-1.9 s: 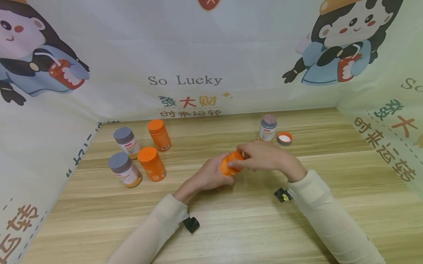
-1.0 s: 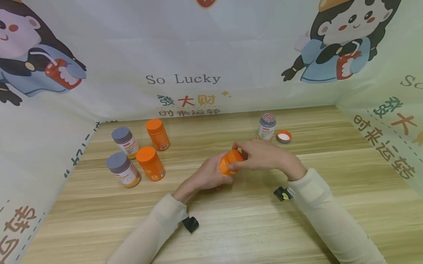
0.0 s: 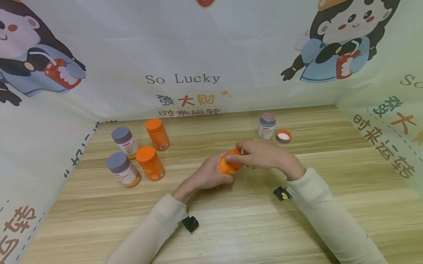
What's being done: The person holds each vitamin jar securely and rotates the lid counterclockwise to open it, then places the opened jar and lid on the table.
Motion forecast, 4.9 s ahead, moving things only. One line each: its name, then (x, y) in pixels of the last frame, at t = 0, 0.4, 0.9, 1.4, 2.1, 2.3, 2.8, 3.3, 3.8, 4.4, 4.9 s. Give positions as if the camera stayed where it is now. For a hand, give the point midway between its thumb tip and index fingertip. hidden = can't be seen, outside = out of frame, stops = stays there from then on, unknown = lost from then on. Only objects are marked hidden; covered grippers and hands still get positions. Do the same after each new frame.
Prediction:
orange vitamin jar: (227, 166) (226, 165) (226, 166) (227, 165) (228, 165) (229, 165) (248, 167) (281, 152) stops
orange jar lid: (235, 155) (236, 157) (236, 158) (235, 156) (249, 150) (260, 144) (290, 130) (313, 138) (309, 139) (307, 140) (302, 147)
left hand: (228, 168) (228, 168) (227, 169) (228, 168) (228, 167) (229, 167) (250, 164) (276, 146) (272, 141) (274, 144) (265, 149)
right hand: (227, 158) (226, 159) (226, 160) (223, 156) (238, 152) (248, 146) (274, 130) (289, 138) (289, 138) (286, 139) (283, 145)

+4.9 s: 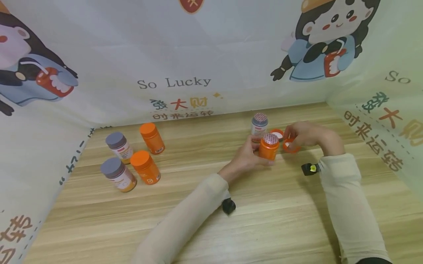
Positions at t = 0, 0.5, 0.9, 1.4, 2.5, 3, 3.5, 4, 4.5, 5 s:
orange jar lid: (291, 145) (287, 153) stops
orange vitamin jar: (147, 170) (147, 170) (147, 170) (147, 170) (154, 169) (172, 167) (191, 172) (210, 172) (217, 167) (219, 167)
orange jar lid: (140, 159) (140, 159) (140, 159) (140, 159) (147, 152) (167, 153) (188, 159) (212, 158) (222, 157) (225, 157)
left hand: (258, 148) (229, 151) (212, 154) (200, 143) (154, 143) (173, 145) (197, 166) (214, 168) (221, 166) (222, 167)
right hand: (276, 144) (273, 150) (273, 150) (276, 135) (242, 148) (239, 150) (240, 149) (226, 142) (215, 146) (219, 159)

